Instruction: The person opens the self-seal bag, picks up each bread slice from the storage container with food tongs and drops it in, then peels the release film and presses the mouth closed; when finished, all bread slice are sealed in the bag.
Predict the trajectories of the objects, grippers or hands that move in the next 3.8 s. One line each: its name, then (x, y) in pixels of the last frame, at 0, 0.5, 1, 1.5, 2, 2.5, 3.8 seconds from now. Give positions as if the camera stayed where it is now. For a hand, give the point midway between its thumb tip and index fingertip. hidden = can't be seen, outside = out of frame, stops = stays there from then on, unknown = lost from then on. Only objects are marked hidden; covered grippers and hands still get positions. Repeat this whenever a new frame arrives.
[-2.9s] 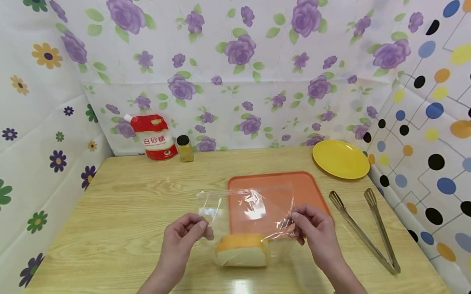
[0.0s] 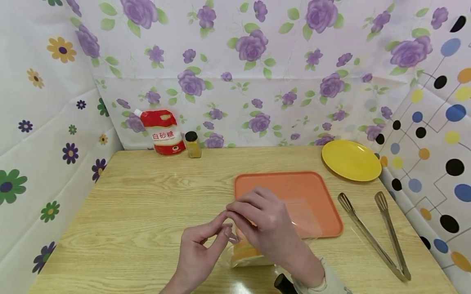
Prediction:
clear self-seal bag with bread slices: (254, 247) (254, 248) (253, 248) (254, 243) (258, 237) stops
thin clear release film strip: hidden hidden hidden hidden (267, 195) (293, 193) (346, 247)
left hand: (228, 218) (230, 219) (231, 220) (232, 220) (222, 211) (219, 208) (219, 208)
right hand: (224, 209) (229, 207) (229, 211) (240, 201) (283, 173) (344, 163) (364, 213)

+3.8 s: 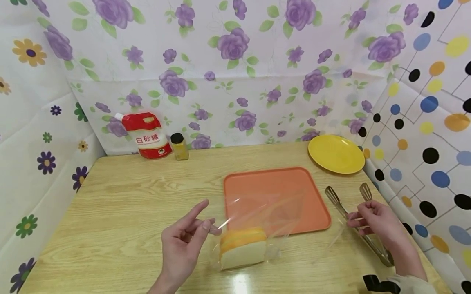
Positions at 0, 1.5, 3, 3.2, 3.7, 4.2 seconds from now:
thin clear release film strip: (334, 239) (321, 252) stops
right hand: (349, 206) (289, 198) (290, 198) (291, 202) (295, 208) (298, 209)

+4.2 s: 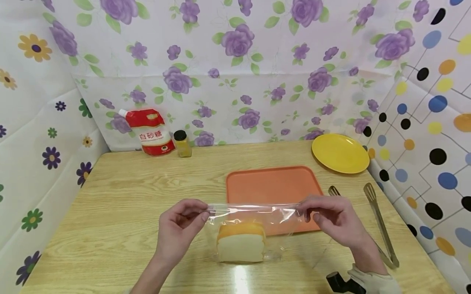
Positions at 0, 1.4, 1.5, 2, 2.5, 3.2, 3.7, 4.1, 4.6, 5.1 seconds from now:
left hand: (206, 209) (206, 206) (206, 207) (214, 214) (210, 216) (206, 215) (203, 216) (200, 215) (199, 213) (207, 209)
right hand: (301, 208) (222, 219) (219, 218) (219, 215) (245, 213) (272, 212) (281, 211) (287, 210) stops

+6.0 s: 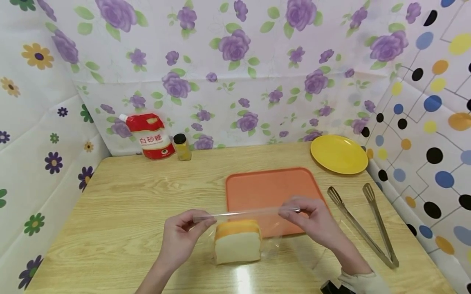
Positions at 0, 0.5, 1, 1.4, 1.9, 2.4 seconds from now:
clear self-seal bag with bread slices: (241, 236) (229, 235) (196, 239) (178, 240) (180, 211) (183, 208)
left hand: (211, 218) (190, 218) (155, 212) (144, 200) (153, 179) (157, 180)
right hand: (277, 211) (268, 214) (230, 203) (208, 194) (207, 176) (210, 175)

